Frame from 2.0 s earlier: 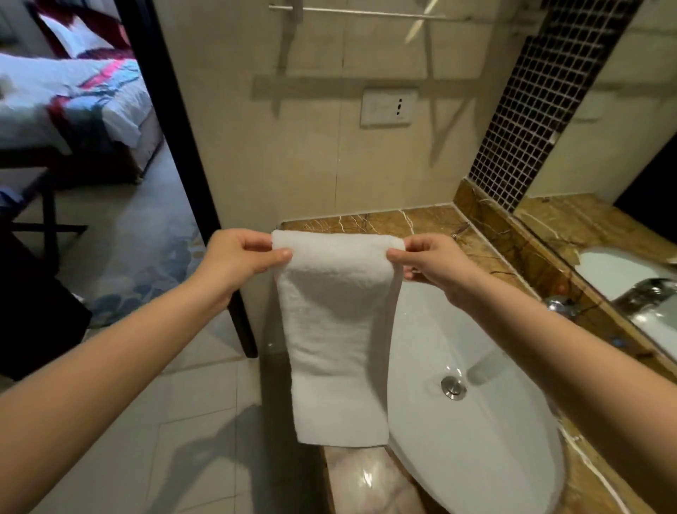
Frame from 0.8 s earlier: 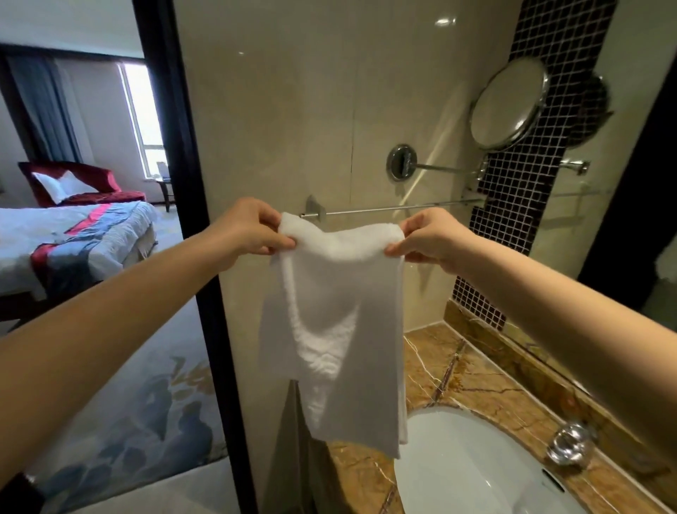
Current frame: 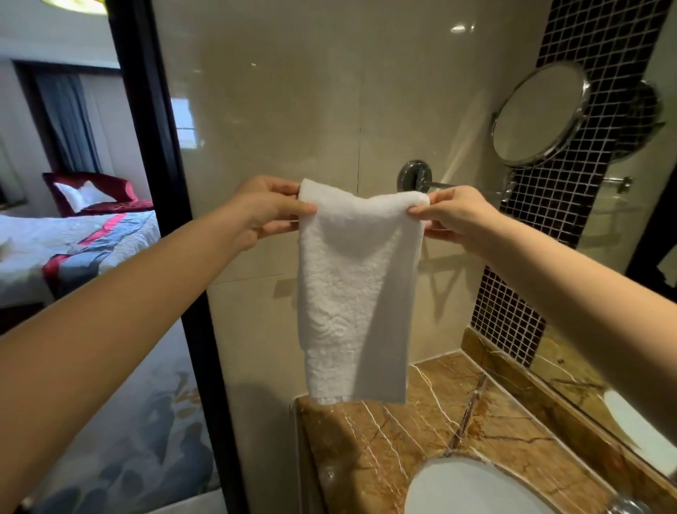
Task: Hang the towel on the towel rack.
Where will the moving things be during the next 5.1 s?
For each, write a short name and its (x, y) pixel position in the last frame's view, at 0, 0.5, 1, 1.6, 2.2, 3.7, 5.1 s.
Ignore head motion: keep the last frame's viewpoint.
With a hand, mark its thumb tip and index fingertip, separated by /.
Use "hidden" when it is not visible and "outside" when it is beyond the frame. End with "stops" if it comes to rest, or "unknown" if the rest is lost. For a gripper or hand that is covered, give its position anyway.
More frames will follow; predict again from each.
white hand towel: (358, 297) (355, 268) (365, 209) (372, 165) (366, 167) (366, 258) (364, 286)
left hand: (317, 211)/(311, 193) (319, 175)/(316, 161) (330, 126)/(324, 113) (339, 72)/(337, 59) (335, 75)/(331, 60) (335, 198)/(326, 192) (347, 233)/(346, 227)
right hand: (405, 212)/(413, 210) (401, 179)/(406, 177) (401, 126)/(407, 121) (408, 75)/(414, 70) (402, 84)/(400, 69) (394, 198)/(399, 200) (393, 229)/(401, 230)

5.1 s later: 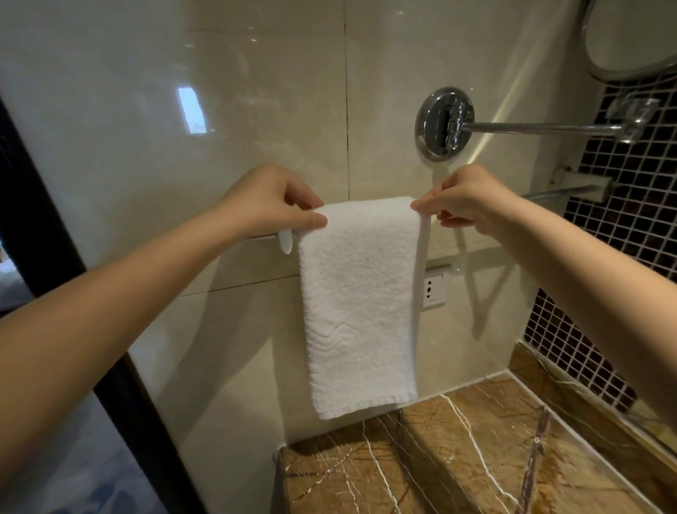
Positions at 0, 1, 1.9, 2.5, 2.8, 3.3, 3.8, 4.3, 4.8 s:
white hand towel: (362, 307) (371, 299) (358, 298) (357, 305) (356, 300) (356, 302) (354, 297) stops
left hand: (327, 218)/(328, 206) (323, 219)/(322, 203) (326, 264)/(310, 277) (325, 301)/(305, 309) (326, 302)/(311, 306) (330, 341)/(324, 333) (332, 372)/(327, 364) (339, 389)/(335, 377) (339, 413)/(334, 395)
right hand: (411, 208)/(424, 208) (423, 222)/(433, 212) (402, 233)/(389, 235) (399, 282)/(394, 290) (401, 280)/(403, 295) (390, 320)/(388, 307) (386, 356)/(385, 350) (388, 372)/(387, 363) (386, 389)/(383, 377)

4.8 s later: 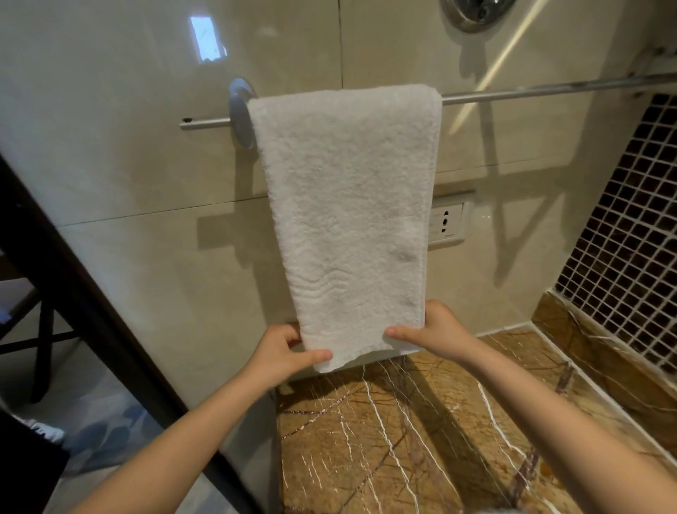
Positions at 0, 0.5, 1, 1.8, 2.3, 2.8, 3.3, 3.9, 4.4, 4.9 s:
white hand towel: (350, 226) (353, 226) (354, 228) (359, 226) (358, 223) (364, 237) (355, 229) (367, 229) (388, 222) (410, 220)
left hand: (330, 354)/(325, 335) (334, 366)/(328, 353) (326, 364)/(323, 348) (328, 364)/(321, 352) (326, 366)/(320, 349) (260, 200)/(273, 176) (282, 118)/(289, 100) (301, 111)/(311, 98) (332, 103)/(343, 93) (370, 95)/(380, 88)
right hand: (384, 332)/(383, 319) (386, 337)/(386, 326) (389, 338)/(392, 336) (376, 355)/(403, 348) (319, 355)/(323, 350) (317, 364)/(321, 367) (304, 361)/(314, 357) (322, 359)/(328, 361) (345, 356)/(346, 354) (363, 350)/(365, 348)

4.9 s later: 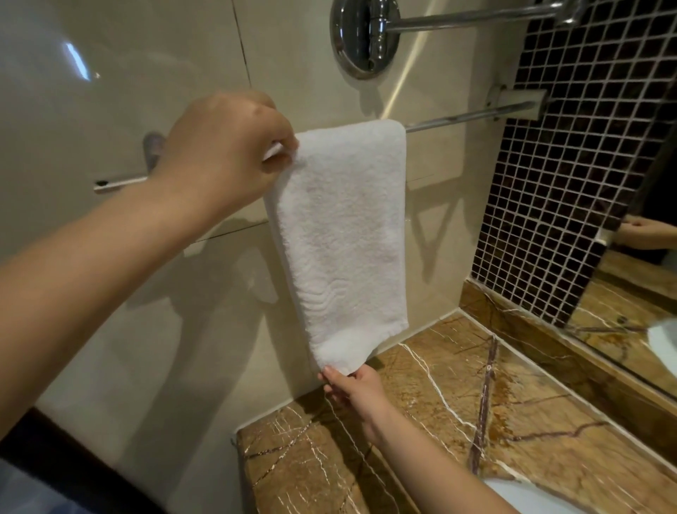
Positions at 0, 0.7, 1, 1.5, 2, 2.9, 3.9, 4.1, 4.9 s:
white hand towel: (343, 244) (373, 236) (391, 227) (411, 221) (437, 215) (473, 205) stops
left hand: (288, 143)/(296, 135) (334, 136)/(340, 126) (359, 130)/(365, 120) (387, 126)/(394, 115) (419, 117)/(426, 107) (454, 115)/(456, 108) (457, 113)/(459, 107) (456, 112)/(461, 108) (522, 162)/(507, 125)
right hand: (321, 371)/(323, 369) (354, 361)/(357, 348) (368, 350)/(371, 340) (388, 338)/(388, 332) (415, 326)/(414, 321) (444, 312)/(443, 312) (443, 309)/(444, 304) (443, 310)/(444, 305) (557, 214)/(589, 186)

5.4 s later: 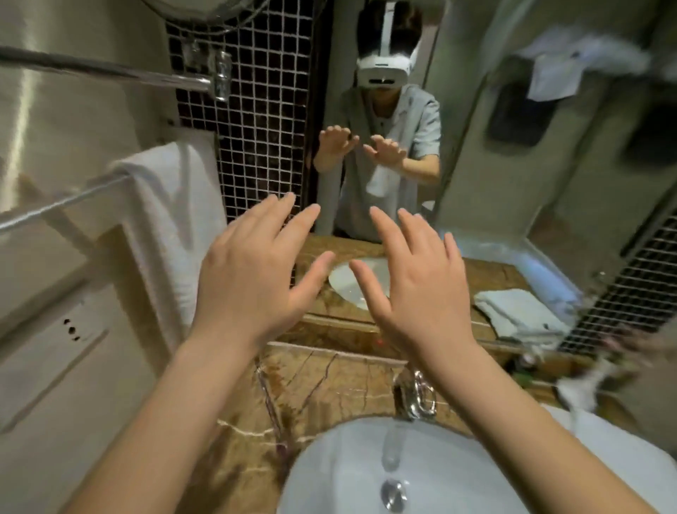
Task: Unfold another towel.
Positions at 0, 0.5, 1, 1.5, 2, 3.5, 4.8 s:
white hand towel: (624, 461) (624, 461) (624, 461) (624, 461) (637, 491) (652, 418) outside
left hand: (326, 250)/(310, 208) outside/(637, 265) outside outside (648, 467)/(623, 448) (661, 378)/(674, 377) outside
right hand: (356, 257)/(377, 212) outside outside outside (657, 488)/(663, 472) (671, 487)/(673, 471) outside

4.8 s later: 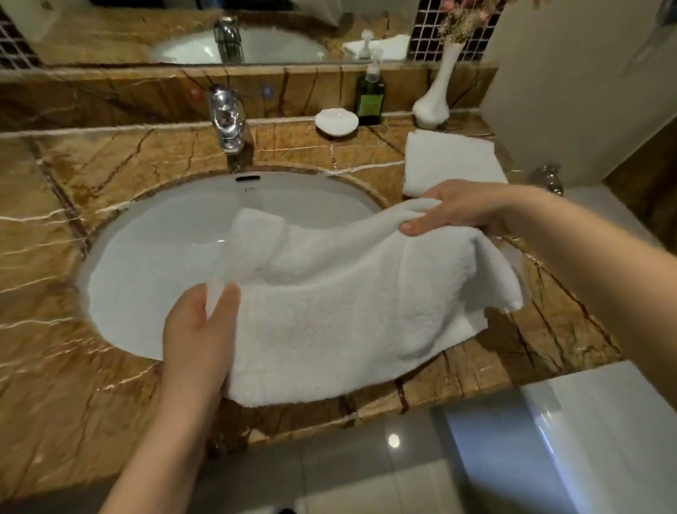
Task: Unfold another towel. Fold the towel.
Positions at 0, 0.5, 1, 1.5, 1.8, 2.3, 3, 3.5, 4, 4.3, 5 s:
white hand towel: (354, 302) (331, 351) (360, 355) (374, 360) (368, 362) (350, 352) (282, 362) (268, 372) (274, 385) (267, 382) (321, 374)
left hand: (227, 278)/(247, 291) (227, 351)/(214, 343) (338, 379)/(336, 360) (407, 353)/(391, 338) (370, 351)/(379, 343) (359, 317)/(361, 311) (141, 423)/(129, 354) (175, 370)/(170, 330) (167, 411)/(166, 354) (265, 409)/(264, 357) (311, 371)/(297, 336)
right hand: (398, 231)/(406, 225) (352, 290)/(367, 276) (402, 310)/(407, 297) (388, 318)/(371, 292) (409, 307)/(409, 277) (355, 315)/(364, 277) (377, 364)/(378, 312) (284, 355)/(283, 316) (311, 400)/(313, 339) (300, 404)/(313, 344) (413, 333)/(416, 292)

